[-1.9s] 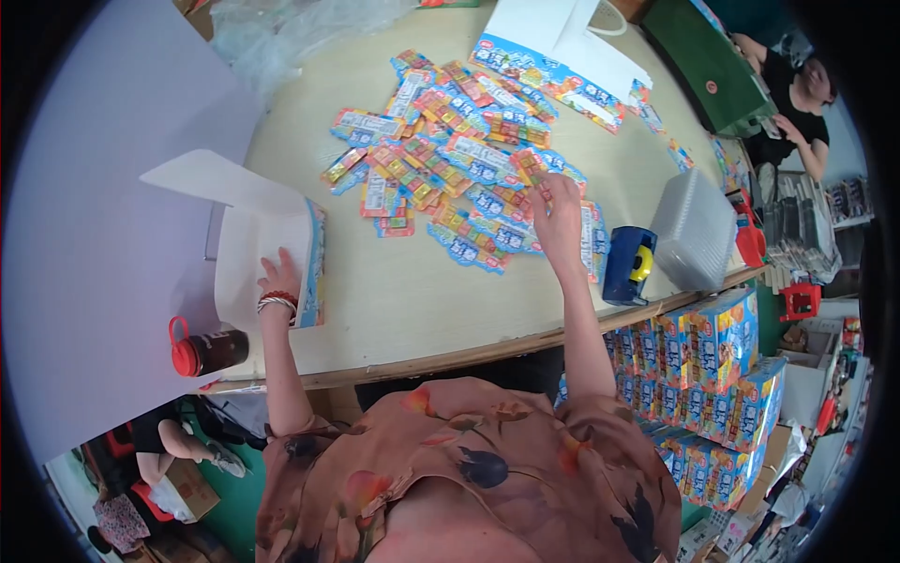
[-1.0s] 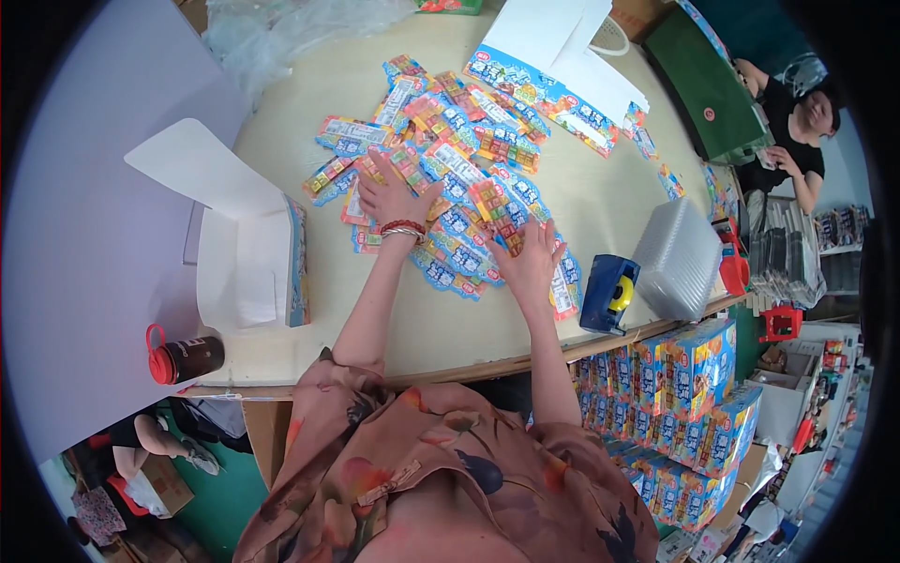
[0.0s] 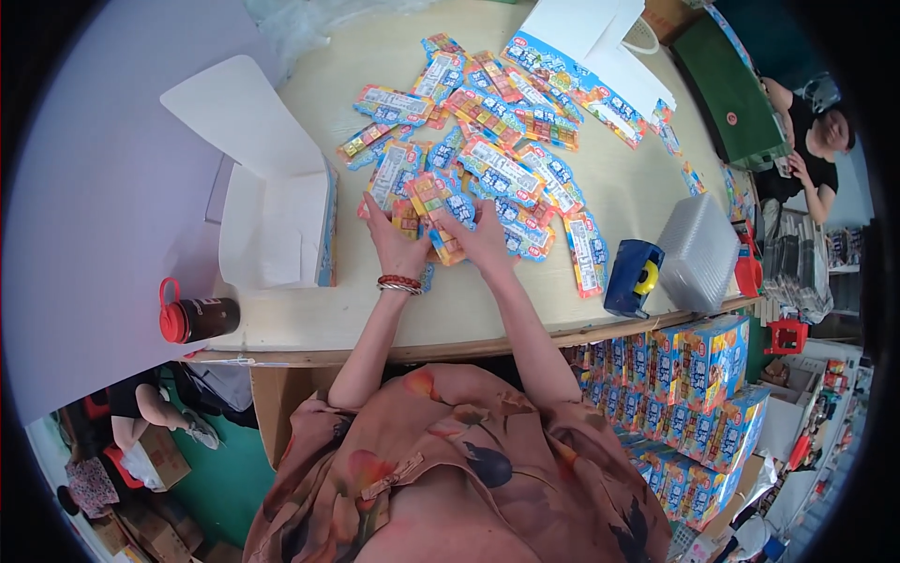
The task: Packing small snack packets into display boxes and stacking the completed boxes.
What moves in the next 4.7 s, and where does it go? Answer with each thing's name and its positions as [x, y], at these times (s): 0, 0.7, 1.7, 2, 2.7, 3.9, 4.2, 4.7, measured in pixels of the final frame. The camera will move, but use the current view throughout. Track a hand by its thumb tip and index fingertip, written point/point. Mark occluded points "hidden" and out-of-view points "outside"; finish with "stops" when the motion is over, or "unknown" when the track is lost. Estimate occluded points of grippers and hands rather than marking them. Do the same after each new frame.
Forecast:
stack of colorful snack packets: [440, 215] [418, 265] [449, 303] [448, 301] [447, 301] [446, 317] [444, 315] [450, 309]
left hand: [435, 228]/[365, 196] [402, 249]/[394, 240] [422, 325]/[423, 285] [432, 321]/[410, 257] [428, 318]/[417, 284] [423, 332]/[426, 294] [429, 326]/[410, 271] [432, 330]/[424, 286]
right hand: [440, 218]/[467, 205] [429, 267]/[435, 239] [530, 201]/[526, 189] [481, 277]/[475, 275] [498, 256]/[504, 229] [495, 254]/[501, 230] [503, 266]/[498, 254] [529, 219]/[519, 191]

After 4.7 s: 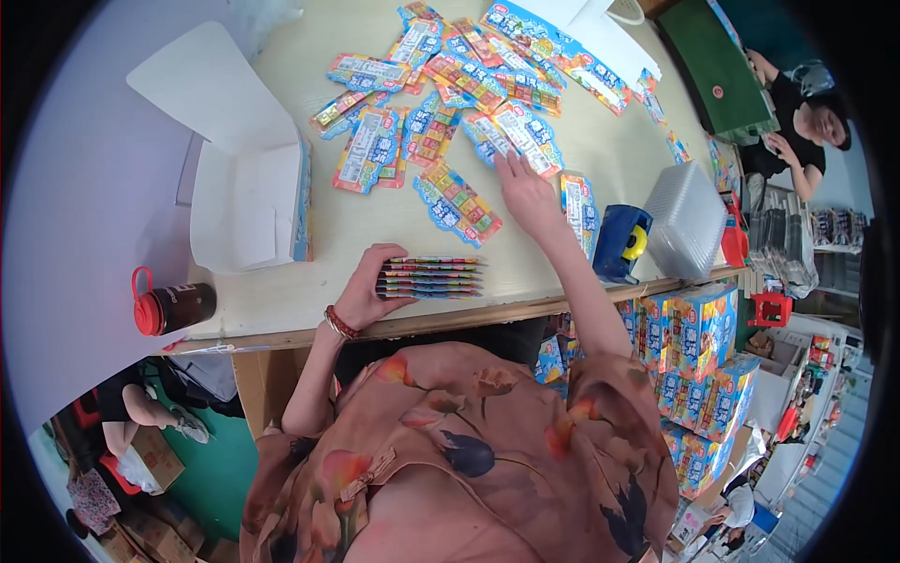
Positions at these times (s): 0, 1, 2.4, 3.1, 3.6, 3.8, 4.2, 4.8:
stack of colorful snack packets: [430, 277] [423, 277] [432, 279] [436, 257] [448, 264] stops
left hand: [413, 301]/[402, 255] [411, 305]/[395, 252] [412, 313]/[393, 235] [424, 296]/[398, 212] [435, 299]/[394, 208] [438, 299]/[387, 212] [425, 306]/[388, 224] [423, 307]/[394, 221]
right hand: [508, 183]/[497, 154] [489, 171]/[468, 163] [430, 202]/[429, 207] [482, 199]/[469, 183] [529, 245]/[498, 213] [534, 256]/[502, 212] [500, 255]/[482, 219] [489, 258]/[480, 227]

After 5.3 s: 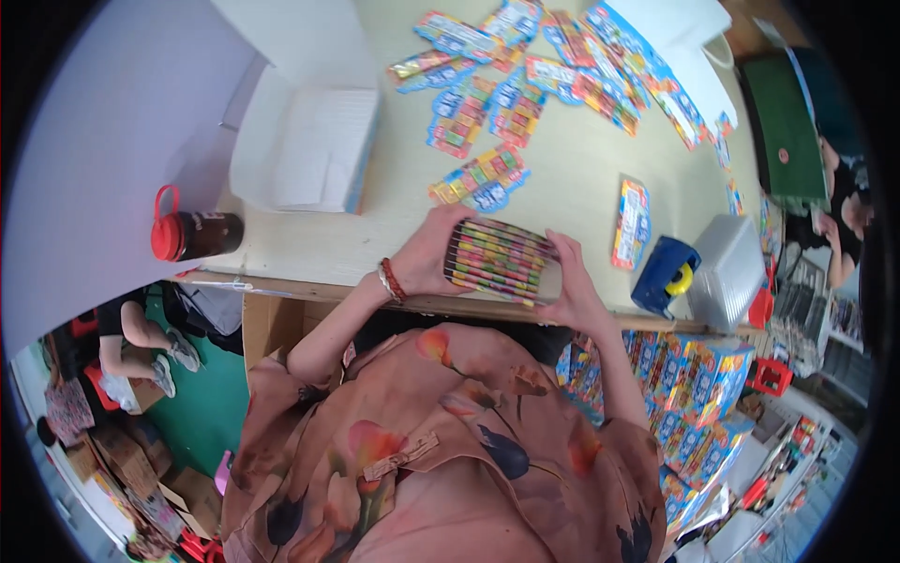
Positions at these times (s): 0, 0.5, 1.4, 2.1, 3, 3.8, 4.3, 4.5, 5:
stack of colorful snack packets: [499, 260] [279, 147] [329, 160] [319, 168] stops
stack of colorful snack packets: hidden hidden hidden hidden [487, 173] [491, 185] [491, 186] [519, 170] [541, 201]
colorful snack packet: [631, 222] [631, 222] [631, 222] [631, 222] [594, 171] [552, 161] hidden hidden hidden
left hand: [473, 285]/[475, 213] [257, 199]/[228, 96] [300, 204]/[304, 121] [310, 188]/[312, 116] [473, 199]/[455, 154] [486, 185]/[491, 191] [494, 190]/[471, 176] [513, 185]/[494, 165] [509, 213]/[520, 157]
right hand: [534, 307]/[550, 231] [350, 207]/[338, 82] [360, 176]/[367, 173] [345, 205]/[347, 201] [588, 192]/[594, 178] [559, 184]/[567, 180] [513, 216]/[516, 182] [536, 196]/[552, 156] [553, 203]/[528, 160]

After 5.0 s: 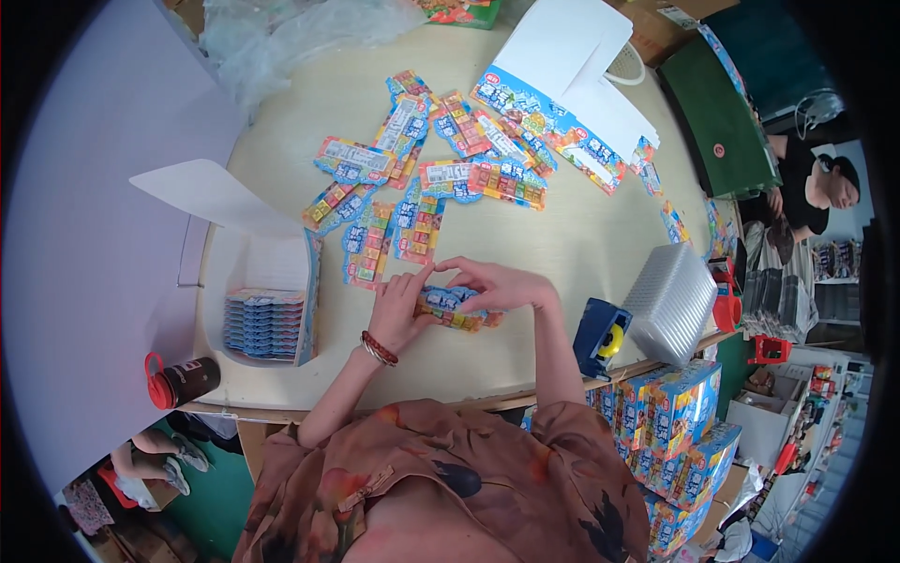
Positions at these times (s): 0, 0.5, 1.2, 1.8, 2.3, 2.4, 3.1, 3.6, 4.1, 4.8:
stack of colorful snack packets: [458, 307] [447, 316] [431, 307] [435, 325] [435, 328] [433, 328] [416, 321] [414, 331] [422, 339] [421, 333]
colorful snack packet: [353, 160] [353, 160] [353, 160] [353, 157] [440, 187] [430, 189] hidden hidden hidden hidden
colorful snack packet: [402, 125] [402, 125] [402, 125] [402, 125] [402, 125] [402, 125] [402, 125] [359, 166] hidden hidden
left hand: [435, 320]/[433, 268] [414, 331]/[419, 311] [414, 331]/[404, 299] [421, 342]/[411, 314] [415, 344]/[408, 315] [415, 343]/[408, 313] [402, 343]/[385, 298] [403, 351]/[391, 318] [414, 357]/[392, 307] [410, 358]/[396, 319]
right hand: [468, 308]/[438, 273] [516, 226]/[527, 205] [491, 194]/[483, 182] [343, 220]/[329, 187] [428, 252]/[406, 221] [442, 225]/[428, 180] [420, 254]/[402, 247] [400, 183]/[372, 180] [406, 315]/[398, 307] [517, 221]/[510, 181]

